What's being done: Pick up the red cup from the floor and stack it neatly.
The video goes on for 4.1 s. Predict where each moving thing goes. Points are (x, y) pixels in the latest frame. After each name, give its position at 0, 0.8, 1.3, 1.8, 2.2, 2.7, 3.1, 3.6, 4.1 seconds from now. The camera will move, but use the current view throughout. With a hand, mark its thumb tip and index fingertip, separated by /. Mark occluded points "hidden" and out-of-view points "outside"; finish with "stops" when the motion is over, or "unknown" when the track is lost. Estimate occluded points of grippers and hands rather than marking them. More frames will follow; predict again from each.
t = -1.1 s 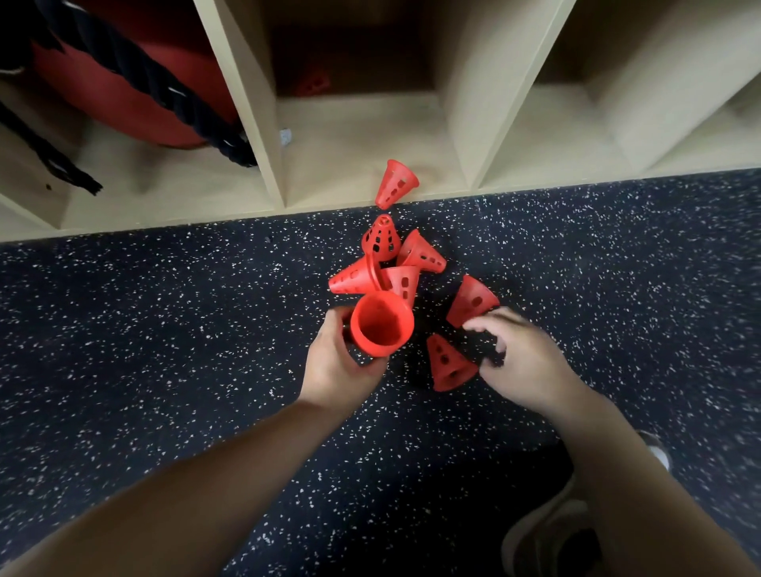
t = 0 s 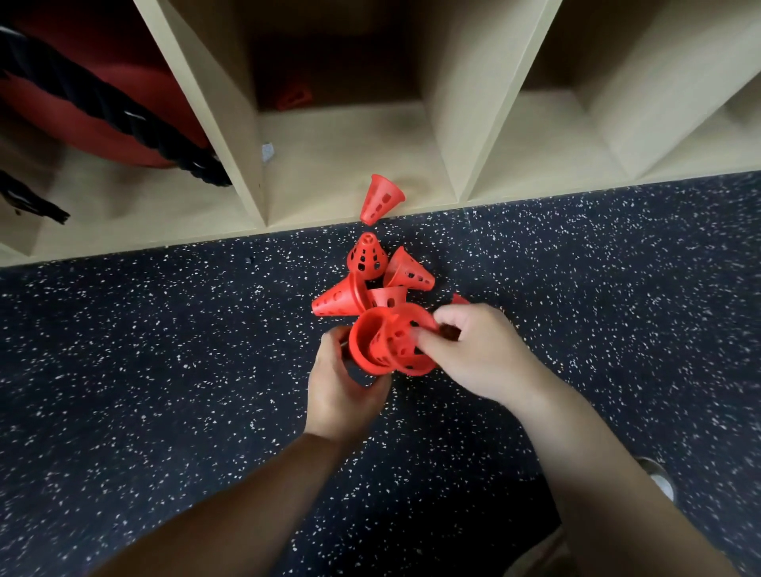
stack of red cone cups: (371, 343) (367, 326) (337, 322) (322, 333) (303, 315) (308, 304) (335, 299) (323, 301) (320, 283)
red perforated cone cup: (459, 301) (394, 273) hidden hidden hidden hidden hidden hidden hidden
red perforated cone cup: (388, 297) (384, 304) (382, 309) (301, 292) hidden hidden hidden hidden hidden
red perforated cone cup: (342, 297) (342, 297) (342, 297) (346, 293) (348, 289) (309, 265) hidden hidden hidden
red perforated cone cup: (408, 271) (408, 271) (408, 271) (408, 271) (408, 271) (408, 271) (482, 300) (319, 256) hidden
left hand: (393, 372)/(365, 333) (382, 352)/(353, 320) (356, 347)/(316, 316) (345, 349)/(309, 320) (321, 345)/(281, 317) (329, 322)/(290, 293) (349, 328)/(313, 297) (349, 321)/(312, 293) (333, 311)/(299, 285)
right hand: (411, 329)/(425, 346) (404, 287)/(407, 284) (384, 303)/(378, 281) (326, 316)/(322, 299) (341, 294)/(349, 288) (330, 267)/(333, 240) (485, 305)/(491, 313) (344, 291)/(352, 252) (350, 257)/(370, 229)

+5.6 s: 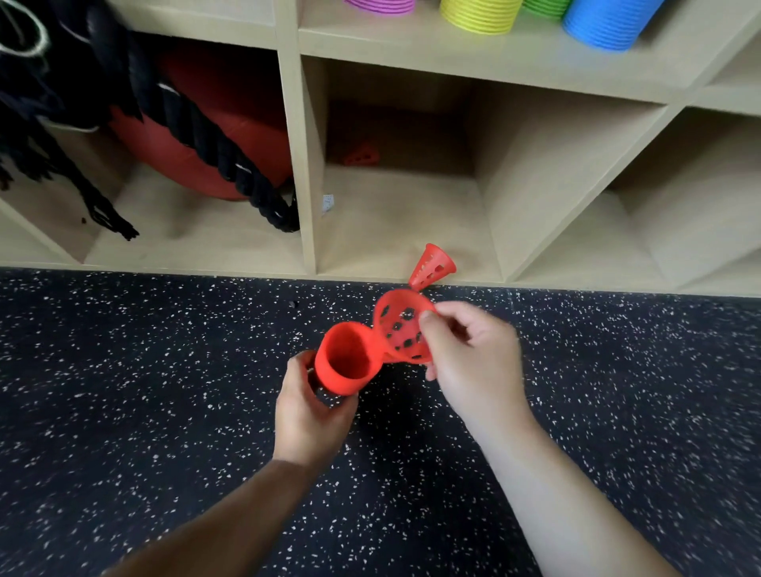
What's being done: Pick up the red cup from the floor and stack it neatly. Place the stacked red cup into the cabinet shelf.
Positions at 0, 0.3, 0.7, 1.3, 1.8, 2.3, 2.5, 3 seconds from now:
stack of red cone cups: (348, 358) (379, 330) (373, 306) (368, 281) (378, 105) outside outside outside
red perforated cone cup: (432, 265) (432, 265) (425, 263) (369, 249) hidden hidden hidden hidden
left hand: (358, 390)/(328, 353) (388, 364)/(354, 323) (382, 337)/(352, 304) (382, 316)/(347, 278) (372, 200)/(331, 99) outside outside outside
right hand: (424, 310)/(417, 318) (437, 285)/(435, 277) (435, 260)/(432, 259) (393, 280)/(390, 239) (504, 89)/(484, 35) outside outside outside

